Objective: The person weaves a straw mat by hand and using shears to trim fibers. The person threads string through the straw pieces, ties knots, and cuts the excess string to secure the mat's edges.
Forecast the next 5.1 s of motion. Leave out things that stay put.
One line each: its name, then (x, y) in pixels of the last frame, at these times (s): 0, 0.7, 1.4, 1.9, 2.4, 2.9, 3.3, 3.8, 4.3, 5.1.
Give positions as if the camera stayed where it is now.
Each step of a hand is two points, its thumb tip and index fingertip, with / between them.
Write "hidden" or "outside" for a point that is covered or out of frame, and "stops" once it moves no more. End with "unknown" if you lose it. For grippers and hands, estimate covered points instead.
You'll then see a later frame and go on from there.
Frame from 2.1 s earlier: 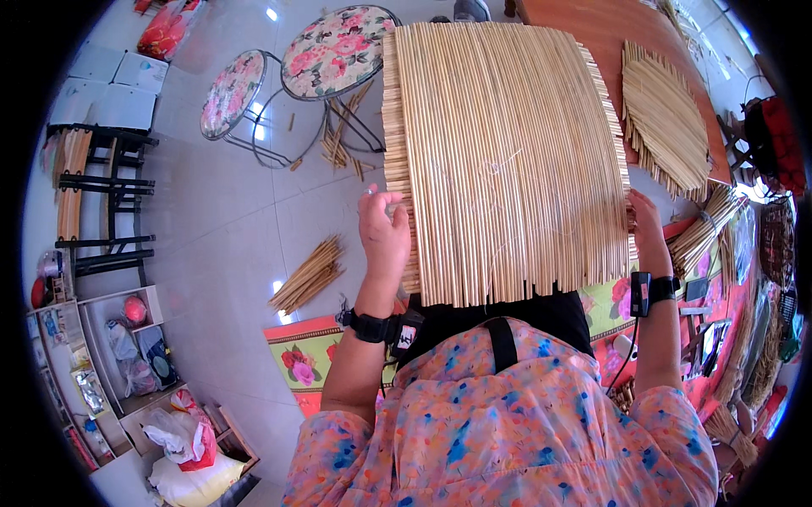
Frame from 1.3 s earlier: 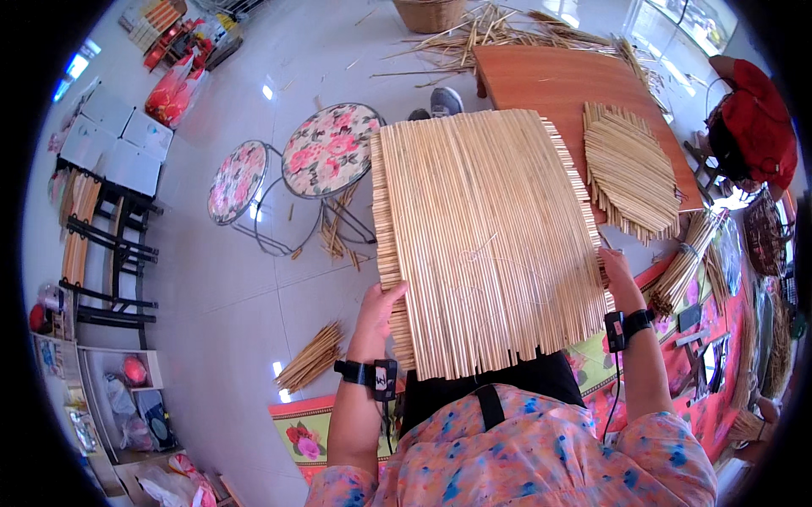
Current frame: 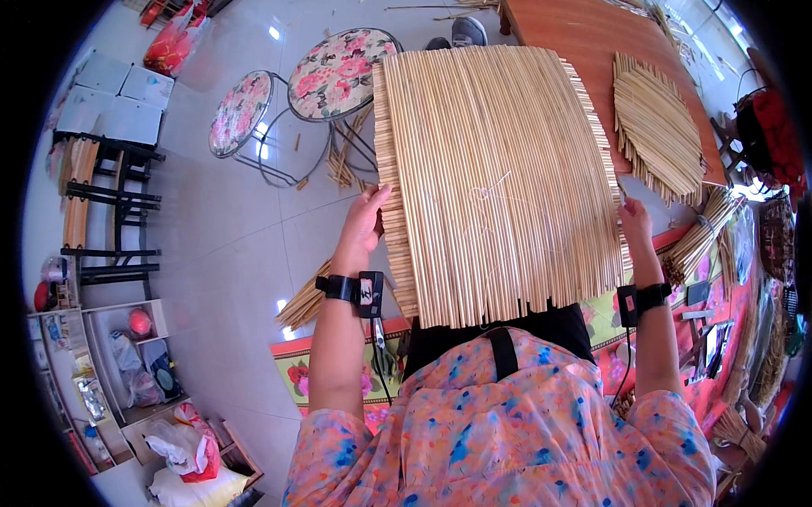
large square straw mat: (497, 181) (496, 183) (495, 189) (494, 188) (493, 181) (467, 159) (463, 158) (456, 157) (477, 156) (477, 156)
white string with needle: (492, 190) (492, 190) (492, 190) (492, 190) (492, 190) (492, 190) (434, 151) (427, 166) (502, 235) (517, 276)
left hand: (388, 186)/(394, 185) (394, 191)/(395, 182) (371, 208)/(381, 206) (392, 221)/(392, 213) (391, 212)/(388, 198) (350, 157)/(345, 149) (390, 201)/(385, 187) (384, 201)/(382, 201) (487, 206)/(494, 213) (516, 282)/(530, 266)
right hand: (620, 207)/(626, 199) (606, 226)/(608, 224) (615, 223)/(606, 226) (611, 204)/(601, 210) (612, 201)/(604, 208) (577, 205)/(571, 211) (567, 213)/(558, 218) (564, 224)/(558, 221) (522, 265)/(508, 238) (526, 287)/(519, 288)

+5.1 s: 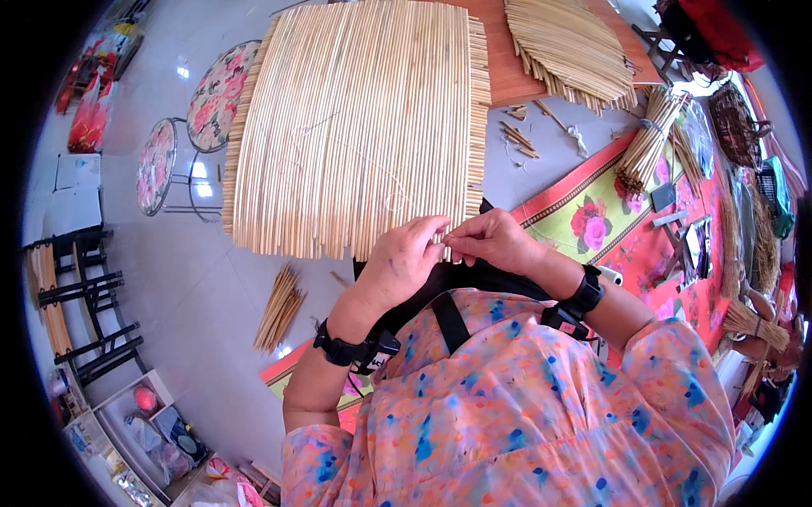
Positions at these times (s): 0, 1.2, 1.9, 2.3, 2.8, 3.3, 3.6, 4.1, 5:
large square straw mat: (359, 129) (358, 118) (281, 108) (277, 135) (245, 0) hidden outside (333, 99) (326, 140)
white string with needle: (434, 236) (224, 216) (72, 253) hidden hidden hidden hidden hidden (425, 285)
left hand: (435, 243)/(445, 222) (227, 240)/(227, 243) (102, 256)/(101, 249) unknown
right hand: (451, 244)/(445, 247) (469, 202)/(446, 189) (424, 160)/(386, 127) (422, 185)/(385, 160) outside unknown

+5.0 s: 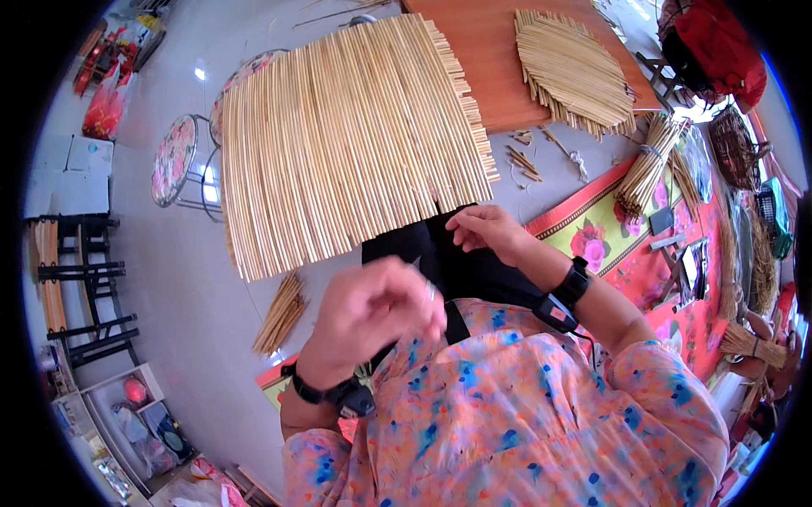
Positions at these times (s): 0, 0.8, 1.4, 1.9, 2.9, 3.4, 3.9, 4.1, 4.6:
white string with needle: (434, 281) (419, 225) (426, 228) (418, 222) (411, 237) (419, 240) (414, 249) (405, 236) (417, 225)
left hand: (423, 306)/(427, 304) (417, 249)/(417, 245) (422, 258)/(426, 248) (418, 248)/(407, 206) (396, 227)/(395, 219) (408, 246)/(410, 240) (401, 247)/(398, 244) (397, 239)/(393, 235) (410, 231)/(412, 220)
right hand: (456, 218)/(449, 234) (426, 234)/(408, 219) (428, 211)/(419, 213) (424, 219)/(422, 214) (422, 240)/(421, 240) (423, 243)/(424, 249) (426, 255)/(422, 256) (429, 240)/(425, 223) (421, 232)/(421, 226)

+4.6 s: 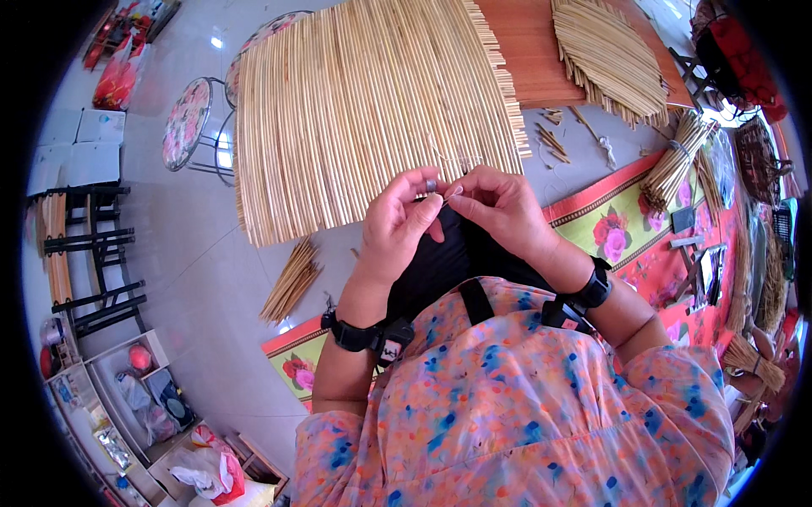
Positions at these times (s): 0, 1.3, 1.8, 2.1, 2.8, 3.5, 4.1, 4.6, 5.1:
white string with needle: (448, 194) (430, 174) (417, 170) (421, 168) (469, 160) (460, 164) (466, 169) (473, 163) (473, 169)
left hand: (441, 200)/(444, 188) (418, 188)/(421, 192) (408, 182)/(411, 187) (411, 176)/(415, 179) (459, 160)/(464, 164) (427, 163)/(432, 164) (456, 174)/(460, 178) (451, 169)/(455, 176) (462, 166)/(466, 172)
right hand: (452, 202)/(452, 195) (446, 159)/(449, 149) (436, 148)/(443, 149) (456, 158)/(459, 159) (477, 169)/(476, 138) (474, 169)/(471, 165) (473, 170)/(471, 165) (481, 167)/(476, 160) (480, 183)/(481, 175)

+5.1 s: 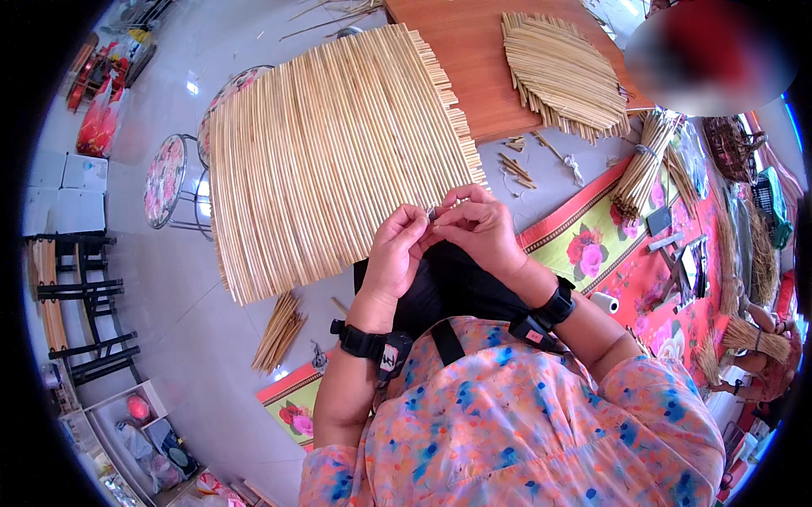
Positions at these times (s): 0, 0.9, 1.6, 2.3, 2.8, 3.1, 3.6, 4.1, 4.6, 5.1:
white string with needle: (431, 217) (411, 216) (424, 217) (432, 212) (441, 216) (452, 201) (455, 199) (441, 203) stops
left hand: (420, 215)/(424, 221) (399, 222)/(405, 225) (416, 224)/(417, 226) (428, 222)/(421, 224) (434, 227)/(426, 226) (432, 222)/(425, 223) (432, 214)/(425, 216) (430, 214)/(422, 213) (420, 213)/(413, 214) (428, 203)/(422, 203)
right hand: (439, 230)/(439, 222) (432, 224)/(427, 216) (434, 216)/(430, 213) (438, 214)/(431, 208) (443, 205)/(440, 203) (471, 178)/(471, 179) (494, 180)/(499, 162) (458, 197)/(457, 196) stops

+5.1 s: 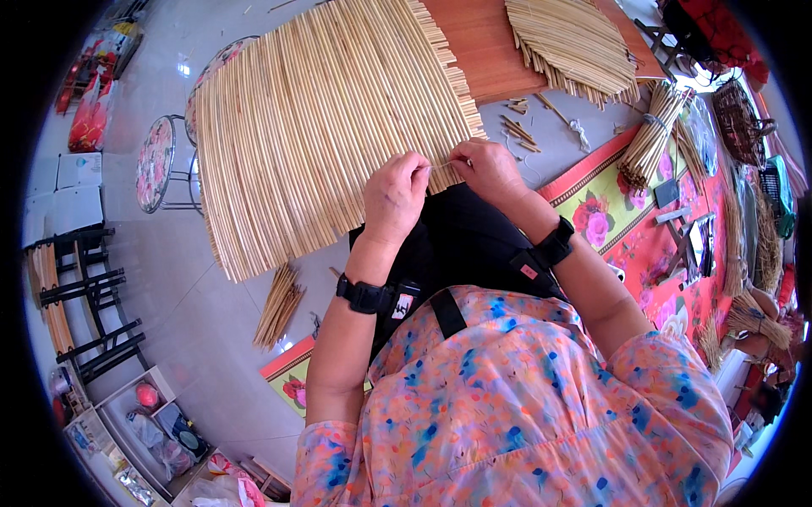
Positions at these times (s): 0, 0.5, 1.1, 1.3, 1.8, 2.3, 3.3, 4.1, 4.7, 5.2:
left hand: (426, 166)/(420, 167) (431, 164)/(425, 163) (434, 160)/(428, 158) (434, 156)/(427, 154) (435, 153)/(428, 153) (434, 172)/(430, 172) (426, 170)/(425, 168) (419, 175)/(416, 176) (441, 182)/(440, 184) (437, 181)/(441, 185)

